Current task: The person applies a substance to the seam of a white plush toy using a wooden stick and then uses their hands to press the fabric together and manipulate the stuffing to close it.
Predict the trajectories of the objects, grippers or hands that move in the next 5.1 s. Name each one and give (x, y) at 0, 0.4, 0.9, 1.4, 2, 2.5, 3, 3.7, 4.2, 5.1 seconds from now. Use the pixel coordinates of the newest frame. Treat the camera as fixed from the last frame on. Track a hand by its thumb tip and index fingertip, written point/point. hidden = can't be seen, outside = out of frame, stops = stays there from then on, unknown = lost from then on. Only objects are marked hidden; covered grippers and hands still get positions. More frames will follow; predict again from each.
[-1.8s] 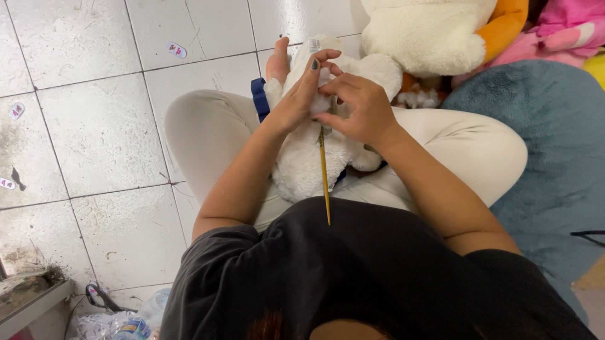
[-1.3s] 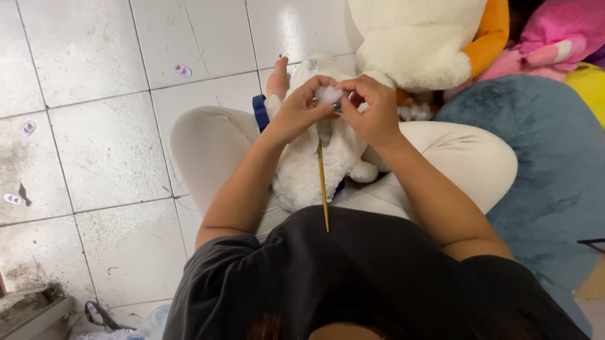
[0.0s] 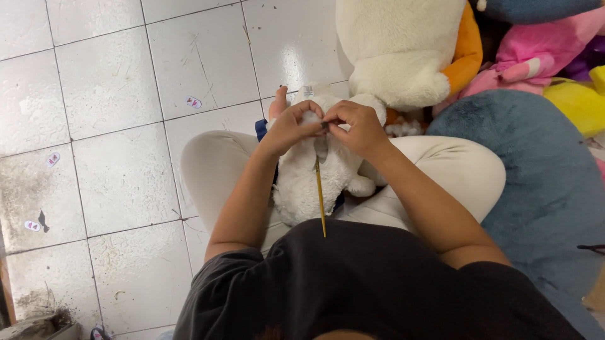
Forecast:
wad of white stuffing: (311, 118) (302, 118) (308, 116) (286, 103) (277, 97) (278, 96) (302, 108) (309, 118) (302, 117) (275, 134)
left hand: (326, 131)/(325, 119) (318, 131)/(316, 121) (324, 127)/(318, 120) (301, 112)/(299, 104) (288, 104)/(287, 97) (289, 102)/(287, 96) (310, 116)/(308, 102) (322, 134)/(319, 120) (315, 128)/(311, 118) (287, 143)/(288, 137)
right hand: (328, 123)/(324, 122) (330, 123)/(327, 121) (328, 125)/(326, 123) (343, 119)/(344, 116) (325, 144)/(324, 145) (336, 132)/(332, 133) (322, 132)/(320, 119) (323, 122)/(321, 119) (322, 121)/(319, 116) (336, 120)/(336, 119)

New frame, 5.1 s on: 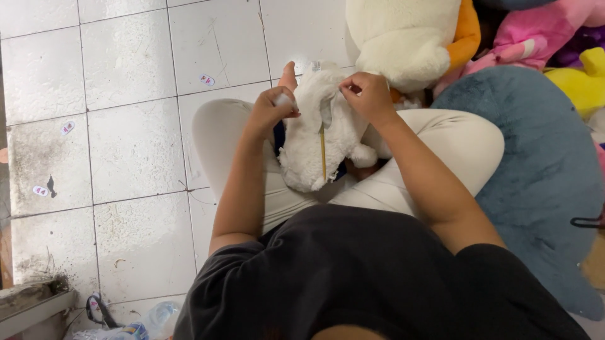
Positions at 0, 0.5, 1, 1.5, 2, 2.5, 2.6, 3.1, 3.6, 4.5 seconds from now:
white plush toy with blue trim: (320, 128) (315, 128) (314, 135) (320, 150) (323, 167) (324, 168) (324, 168) (323, 167) (324, 170) (325, 174)
thin wooden stick: (323, 149) (332, 145) (334, 151) (312, 149) (334, 196) (327, 198) (331, 194) (357, 168) (325, 175) hidden
wad of white stuffing: (283, 100) (279, 111) (279, 122) (273, 132) (317, 136) (315, 143) (315, 142) (306, 138) (311, 144) (322, 154)
left hand: (293, 109)/(295, 103) (290, 116)/(288, 113) (290, 127)/(287, 125) (286, 138)/(284, 134) (325, 140)/(325, 138) (325, 145)/(323, 143) (324, 144)/(322, 142) (316, 140)/(315, 137) (319, 149)/(320, 142) (329, 158)/(331, 150)
right hand: (340, 91)/(340, 90) (323, 120)/(324, 117) (337, 157)/(330, 139) (334, 156)/(342, 158) (330, 186)/(331, 174) (323, 180)/(330, 174) (327, 171)/(330, 170) (327, 171)/(325, 158) (333, 177)/(330, 172) (344, 154)/(341, 155)

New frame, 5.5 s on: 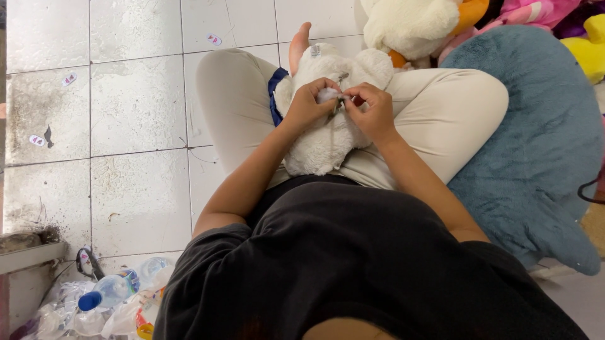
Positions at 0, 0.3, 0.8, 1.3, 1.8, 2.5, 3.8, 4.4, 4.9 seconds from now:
wad of white stuffing: (327, 95) (328, 97) (325, 95) (325, 98) (312, 90) (311, 88) (308, 87) (317, 91) (314, 91)
left hand: (337, 104)/(339, 93) (333, 108)/(339, 98) (332, 104)/(334, 91) (331, 107)/(335, 99) (321, 97)/(324, 94) (320, 95)/(322, 87) (315, 90)/(317, 83) (323, 93)/(327, 80) (303, 91)/(313, 81)
right hand: (345, 98)/(343, 95) (344, 100)/(344, 99) (341, 104)/(337, 95) (342, 104)/(345, 102) (383, 68)/(378, 66) (332, 102)/(333, 110) (333, 103)/(330, 107) (338, 92)/(337, 90) (331, 102)/(333, 113)

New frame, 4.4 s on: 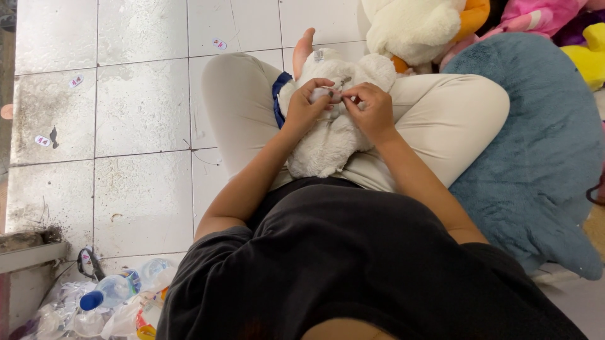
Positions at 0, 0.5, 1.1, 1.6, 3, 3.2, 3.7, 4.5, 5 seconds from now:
thin wooden stick: (327, 120) (327, 120) hidden hidden (359, 91) (357, 85) (336, 90) (343, 83) (349, 82)
wad of white stuffing: (322, 94) (319, 95) (326, 101) (323, 100) (300, 92) stops
left hand: (328, 97)/(332, 85) (308, 95)/(318, 85) (322, 96)/(321, 87) (329, 107)/(331, 98) (307, 99)/(310, 88) stops
right hand: (343, 96)/(342, 94) (336, 106)/(338, 117) (335, 106)/(336, 92) (339, 101)/(339, 97) (351, 95)/(349, 97) (348, 91)/(349, 95) (335, 100)/(340, 109) (339, 94)/(342, 101) (343, 91)/(346, 98)

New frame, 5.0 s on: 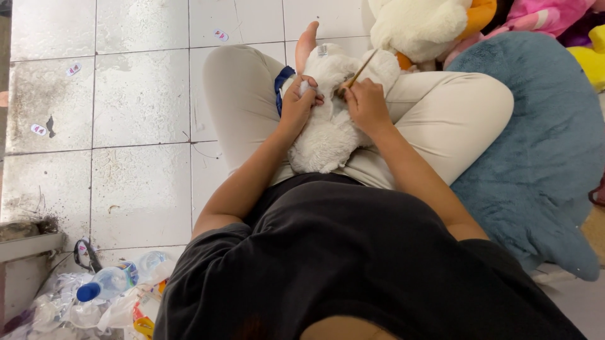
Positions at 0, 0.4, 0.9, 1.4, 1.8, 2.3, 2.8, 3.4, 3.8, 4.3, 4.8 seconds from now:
thin wooden stick: (354, 79) (348, 81) (355, 82) (364, 76) (359, 79) (363, 81) (354, 93) (357, 99) (359, 103) (362, 109) (362, 109)
wad of white stuffing: (304, 88) (306, 89) (306, 90) (305, 89) (305, 89) (305, 90) (305, 90) (340, 89) (337, 93) (340, 93) (319, 87)
left hand: (310, 95)/(314, 85) (312, 97)/(317, 87) (312, 97)/(316, 88) (312, 96)/(316, 88) (312, 97)/(316, 88) (311, 99)/(316, 89) (311, 99)/(315, 90) (344, 94)/(347, 82) (346, 97)/(346, 87) (345, 103)/(348, 94) (327, 92)/(330, 88)
right hand: (347, 88)/(350, 95) (342, 93)/(348, 103) (339, 94)/(346, 105) (348, 91)/(351, 101) (348, 93)/(352, 102) (347, 94)/(349, 105) (340, 105)/(347, 113) (350, 100)/(352, 75) (347, 99)/(348, 88) (360, 88)/(357, 89) (397, 68)/(394, 69)

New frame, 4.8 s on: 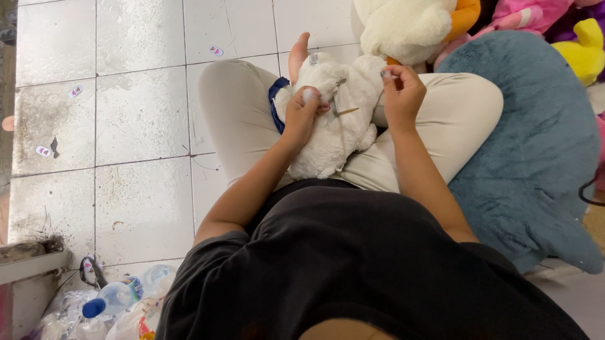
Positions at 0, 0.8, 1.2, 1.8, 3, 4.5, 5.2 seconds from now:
thin wooden stick: (344, 112) (344, 112) (344, 112) (344, 112) (344, 112) (318, 130) (393, 77)
wad of white stuffing: (309, 95) (307, 95) (308, 96) (324, 102) (328, 99) (304, 94) (298, 101)
left hand: (317, 100)/(320, 96) (315, 102)/(316, 96) (315, 102)/(317, 96) (325, 111)/(324, 87) (324, 108)/(327, 101) (306, 92)/(303, 86) (299, 100)/(295, 93)
right hand: (383, 73)/(380, 74) (332, 106)/(331, 102) (338, 108)/(331, 109) (331, 106)/(325, 92) (337, 104)/(334, 92) (327, 104)/(329, 105) (371, 83)/(364, 85)

